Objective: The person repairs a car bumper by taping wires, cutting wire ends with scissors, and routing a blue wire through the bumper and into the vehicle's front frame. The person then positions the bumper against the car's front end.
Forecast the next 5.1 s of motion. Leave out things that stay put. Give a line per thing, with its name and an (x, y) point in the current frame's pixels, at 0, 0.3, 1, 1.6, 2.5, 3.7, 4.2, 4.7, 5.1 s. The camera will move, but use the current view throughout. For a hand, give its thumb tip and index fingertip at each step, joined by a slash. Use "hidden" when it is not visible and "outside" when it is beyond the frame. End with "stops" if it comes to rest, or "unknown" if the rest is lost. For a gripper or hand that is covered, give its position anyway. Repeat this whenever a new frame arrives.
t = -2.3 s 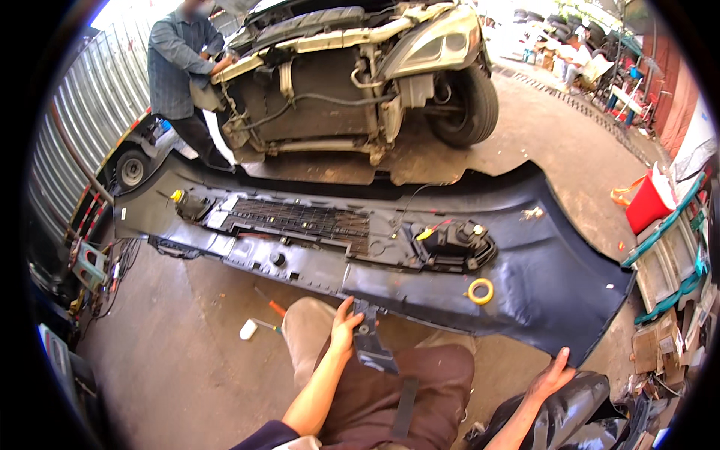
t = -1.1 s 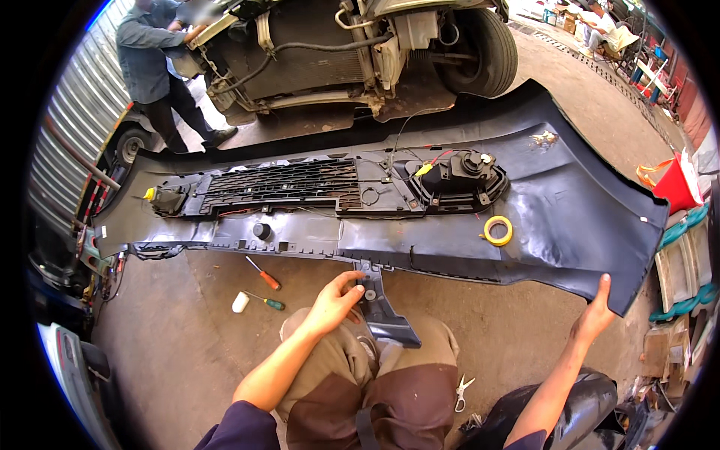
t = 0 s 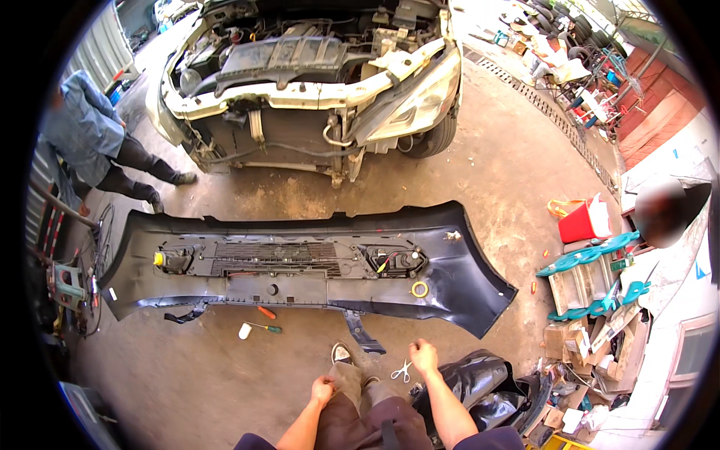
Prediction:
white scissors: (403, 369) (403, 369) (403, 369) (403, 369) (413, 376) (383, 286) stops
left hand: (333, 382)/(335, 379) (338, 371)/(340, 371) (415, 402)/(403, 398) (396, 429)/(375, 434) (391, 431)/(373, 433) (479, 365)/(469, 368) (491, 336)/(486, 338) (543, 269)/(537, 271) (533, 225)/(531, 228)
right hand: (416, 344)/(418, 344) (447, 355)/(449, 355) (519, 351)/(516, 354) (427, 381)/(427, 385) (409, 370)/(413, 370) (578, 333)/(578, 337) (563, 323)/(559, 326) (567, 184)/(563, 187) (557, 211)/(553, 216)

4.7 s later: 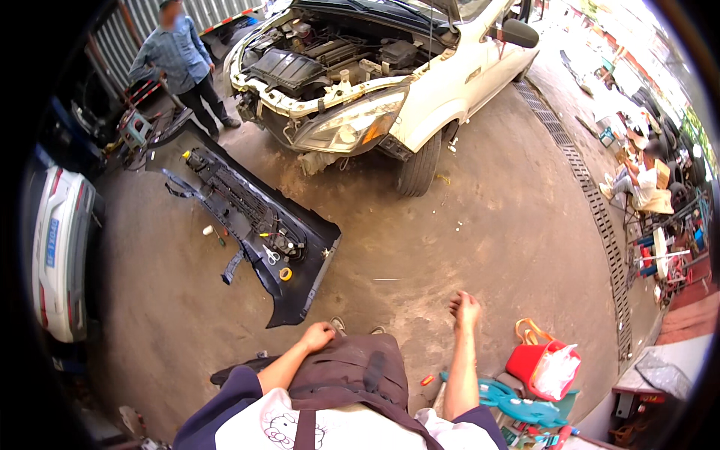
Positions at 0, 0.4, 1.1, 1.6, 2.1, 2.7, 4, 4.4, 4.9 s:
blue wire: hidden hidden (395, 141) (395, 141) (411, 75) (401, 71) (380, 119) (361, 129) hidden
left hand: (333, 332)/(334, 331) (354, 290)/(355, 292) (369, 183)/(372, 187) (349, 167)/(351, 171) (327, 134)/(330, 137) (348, 110)/(345, 112) (303, 103)/(304, 105) (318, 114)/(319, 117) (336, 102)/(343, 103)
right hand: (462, 294)/(457, 294) (373, 296)/(372, 298) (398, 150)/(400, 145) (394, 118)/(394, 110) (384, 54)/(383, 57) (371, 52)/(370, 56) (372, 81)/(372, 81) (375, 85)/(369, 84) (360, 103)/(357, 106)

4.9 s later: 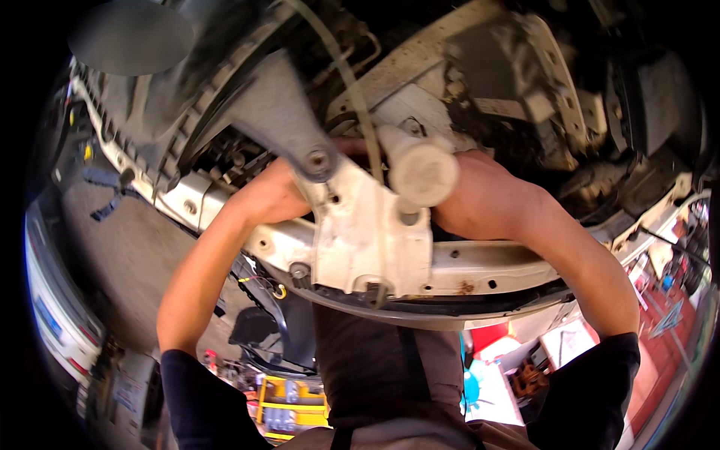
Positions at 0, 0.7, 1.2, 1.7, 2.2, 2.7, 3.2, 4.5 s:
blue wire: hidden hidden (330, 152) (321, 164) (314, 183) (310, 197) (360, 220) (371, 179)
left hand: (354, 199)/(372, 151) (312, 164)/(326, 147) (222, 203)/(217, 196) (217, 260)/(215, 257) (199, 262)/(215, 237) (195, 266)/(213, 263) (186, 276)/(205, 289) (192, 262)/(221, 260)
right hand: (436, 203)/(422, 194) (418, 215)/(390, 158) (564, 177)/(546, 156) (241, 256)/(239, 233) (230, 276)/(234, 254) (241, 250)/(249, 245) (302, 290)/(319, 288) (408, 275)/(413, 243)

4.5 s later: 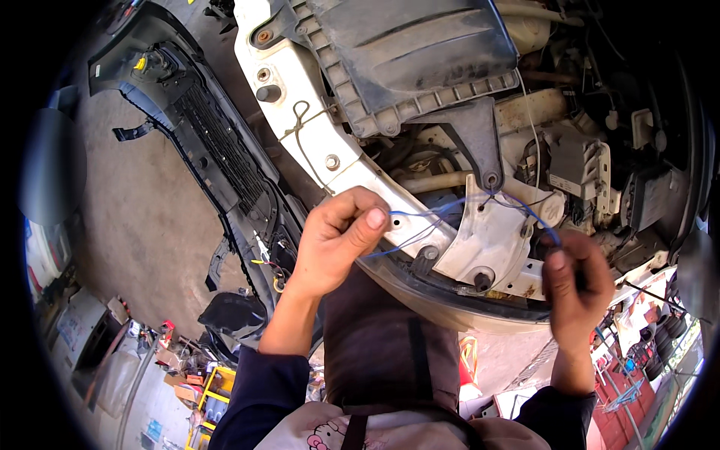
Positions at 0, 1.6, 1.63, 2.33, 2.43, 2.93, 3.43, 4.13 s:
left hand: (377, 209)/(387, 219) (366, 201)/(364, 191) (368, 201)/(365, 191) (333, 180)/(342, 172) (348, 176)/(358, 169) (370, 163)/(377, 163) (375, 163)/(391, 166) (361, 157)/(385, 161)
right hand: (551, 256)/(550, 242) (405, 140)/(405, 148) (404, 140)/(403, 148) unknown

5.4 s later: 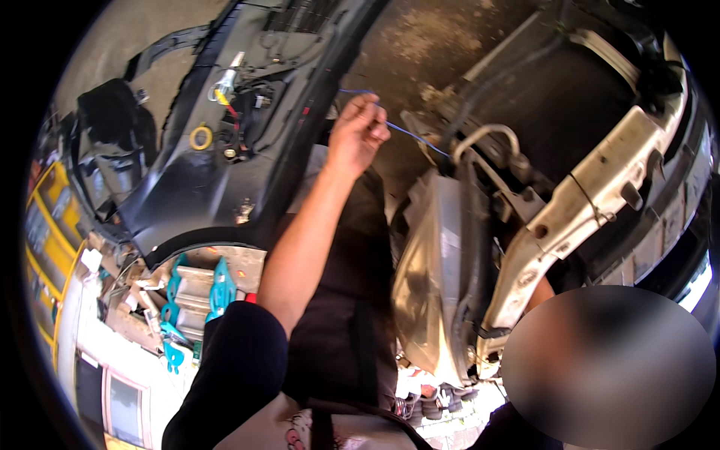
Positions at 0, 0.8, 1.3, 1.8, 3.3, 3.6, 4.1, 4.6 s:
blue wire: (405, 132) (404, 157) (395, 163) (403, 163) (394, 159) (395, 159) (395, 164) (390, 169)
left hand: (365, 104)/(370, 97) (375, 134)/(368, 129) (341, 171)/(338, 161) (339, 158)/(343, 145) (343, 160)/(344, 153) (341, 159)/(337, 165) (342, 153)/(342, 157) (339, 163)/(340, 168)

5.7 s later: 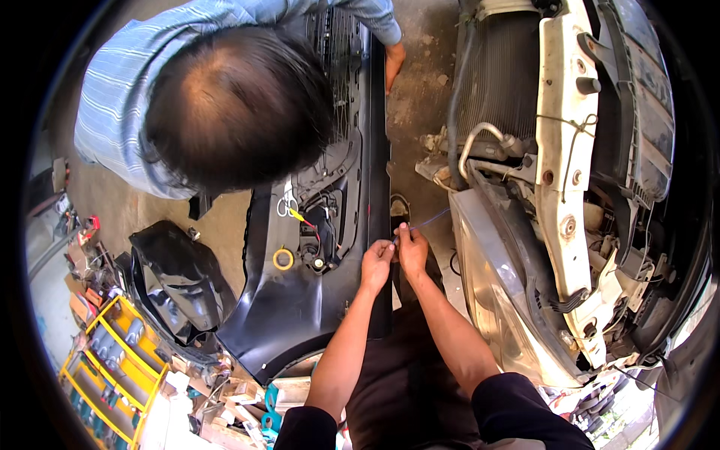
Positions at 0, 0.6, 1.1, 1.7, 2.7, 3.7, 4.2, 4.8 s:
white scissors: (288, 197) (288, 197) (288, 197) (288, 197) (288, 197) (320, 264) (382, 273) (387, 289)
blue wire: (425, 222) (414, 212) (418, 213) (409, 218) (411, 217) (417, 224) (423, 236) (432, 252)
left hand: (392, 245)/(395, 246) (365, 258)/(363, 262) (358, 243)/(363, 227) (379, 238)/(380, 240) (303, 217)/(307, 219) (328, 270)/(342, 265) (379, 266)/(401, 254) (391, 266)/(420, 255)
right hand: (402, 224)/(396, 233) (385, 211)/(380, 216) (388, 213)/(385, 213) (388, 219)/(387, 218) (378, 234)/(375, 229) (395, 247)/(395, 238) (407, 254)/(407, 248) (424, 285)/(406, 269)

